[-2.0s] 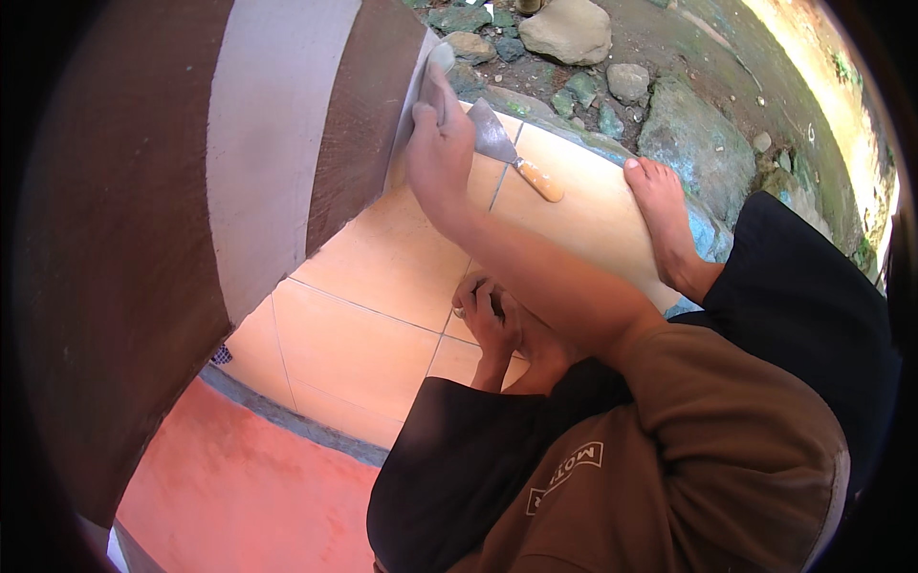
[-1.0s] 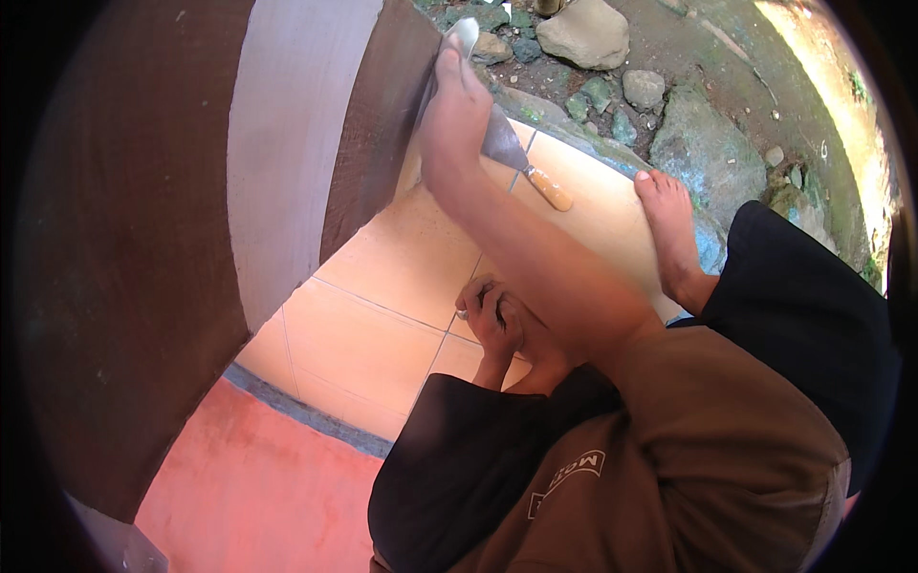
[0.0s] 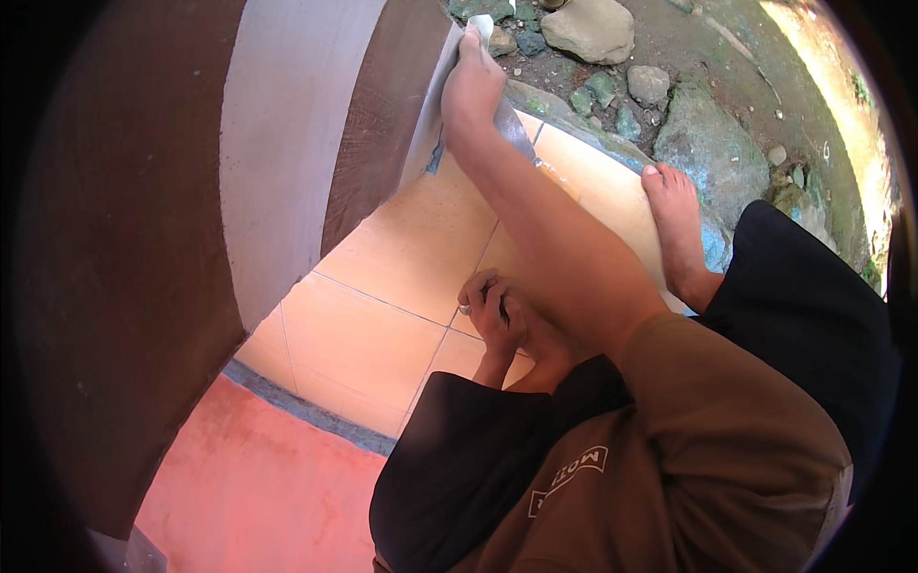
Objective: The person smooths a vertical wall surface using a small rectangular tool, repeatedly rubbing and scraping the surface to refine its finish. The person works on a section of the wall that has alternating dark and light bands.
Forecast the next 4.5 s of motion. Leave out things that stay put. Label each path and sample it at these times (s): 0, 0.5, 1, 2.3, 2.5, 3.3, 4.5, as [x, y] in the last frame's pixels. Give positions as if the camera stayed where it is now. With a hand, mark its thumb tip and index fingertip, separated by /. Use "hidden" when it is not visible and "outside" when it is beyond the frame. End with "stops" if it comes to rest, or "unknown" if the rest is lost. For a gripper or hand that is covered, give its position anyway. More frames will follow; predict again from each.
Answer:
folded sheet of sandpaper: [478, 32] [460, 45] [469, 36] [474, 40] [456, 55] [474, 44] [473, 28]
right hand: [471, 37]/[452, 41] [464, 39]/[436, 56] [467, 44]/[444, 51] [469, 42]/[444, 68] [462, 46]/[433, 76] [461, 56]/[439, 86] [475, 26]/[461, 58]

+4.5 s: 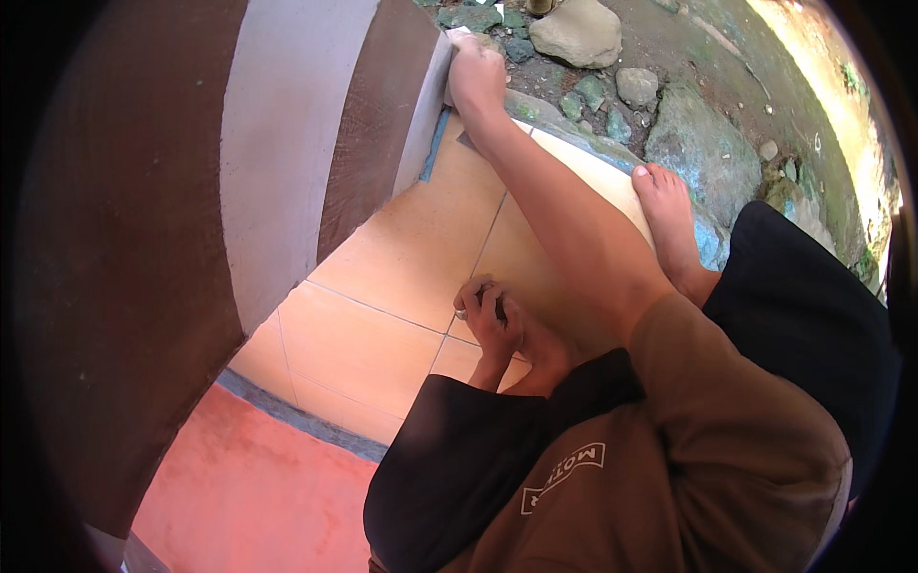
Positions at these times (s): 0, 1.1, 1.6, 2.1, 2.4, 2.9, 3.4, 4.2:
folded sheet of sandpaper: [458, 39] [451, 44] [445, 59] [462, 51] [450, 69] [456, 67] [436, 69] [426, 85]
right hand: [460, 37]/[447, 69] [441, 63]/[421, 81] [436, 68]/[415, 102] [460, 56]/[425, 91] [452, 65]/[421, 102] [452, 67]/[429, 103] [448, 68]/[421, 95] [440, 54]/[428, 58]

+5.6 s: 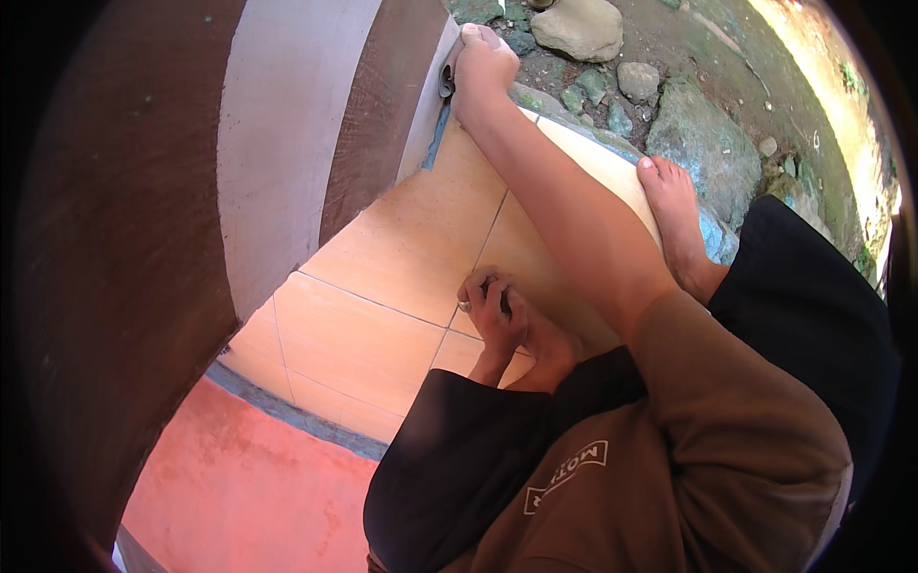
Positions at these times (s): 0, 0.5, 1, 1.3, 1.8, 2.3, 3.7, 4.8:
folded sheet of sandpaper: [449, 69] [430, 77] [443, 63] [442, 61] [453, 61] [429, 72] [470, 47] [452, 51]
right hand: [462, 28]/[454, 36] [455, 27]/[449, 32] [458, 17]/[449, 21] [450, 15]/[447, 17] [452, 6]/[448, 17] [450, 19]/[448, 24] [459, 49]/[461, 48] [433, 73]/[431, 86]

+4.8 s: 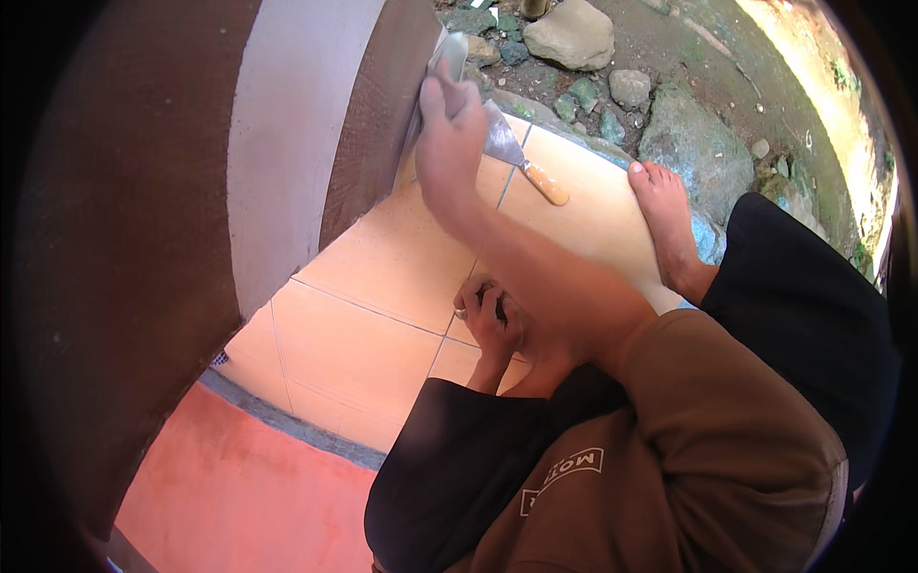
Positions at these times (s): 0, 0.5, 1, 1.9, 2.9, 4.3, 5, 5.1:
folded sheet of sandpaper: [449, 60] [425, 92] [451, 65] [465, 50] [464, 49] [422, 117] [451, 70] [461, 56]
right hand: [431, 82]/[428, 94] [418, 103]/[421, 75] [432, 82]/[427, 78] [460, 47]/[435, 61] [459, 53]/[442, 67] [442, 79]/[427, 104] [450, 70]/[433, 83] [461, 60]/[443, 76]

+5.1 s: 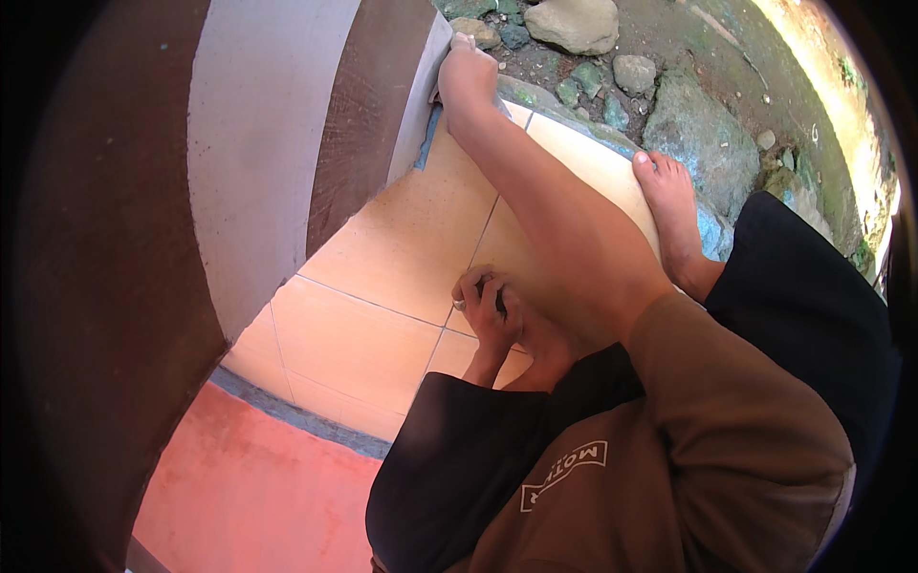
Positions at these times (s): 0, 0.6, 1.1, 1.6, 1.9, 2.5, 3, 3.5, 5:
folded sheet of sandpaper: [459, 43] [463, 41] [453, 50] [438, 51] [426, 57] [450, 45] [423, 86] [454, 42] [418, 95]
right hand: [459, 47]/[440, 63] [457, 43]/[439, 59] [449, 63]/[425, 84] [434, 67]/[429, 65] [429, 66]/[410, 57] [448, 34]/[433, 35] [419, 101]/[408, 86] [447, 58]/[429, 66] [404, 134]/[409, 101]

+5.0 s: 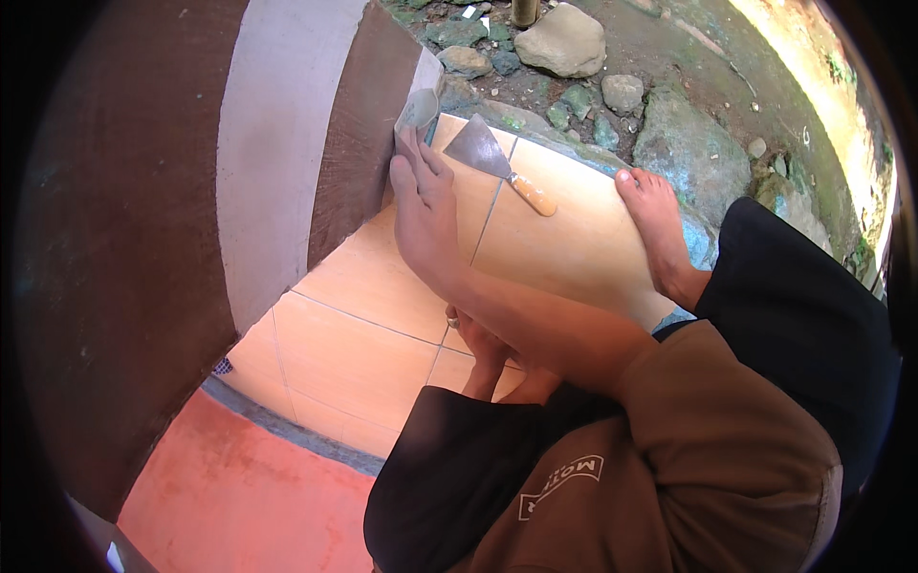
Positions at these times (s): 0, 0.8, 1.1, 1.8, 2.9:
folded sheet of sandpaper: [416, 117] [455, 42] [415, 135] [443, 85] [455, 40]
right hand: [403, 154]/[408, 123] [446, 62]/[446, 46] [402, 182]/[405, 146] [428, 113]/[423, 96] [440, 71]/[438, 46]

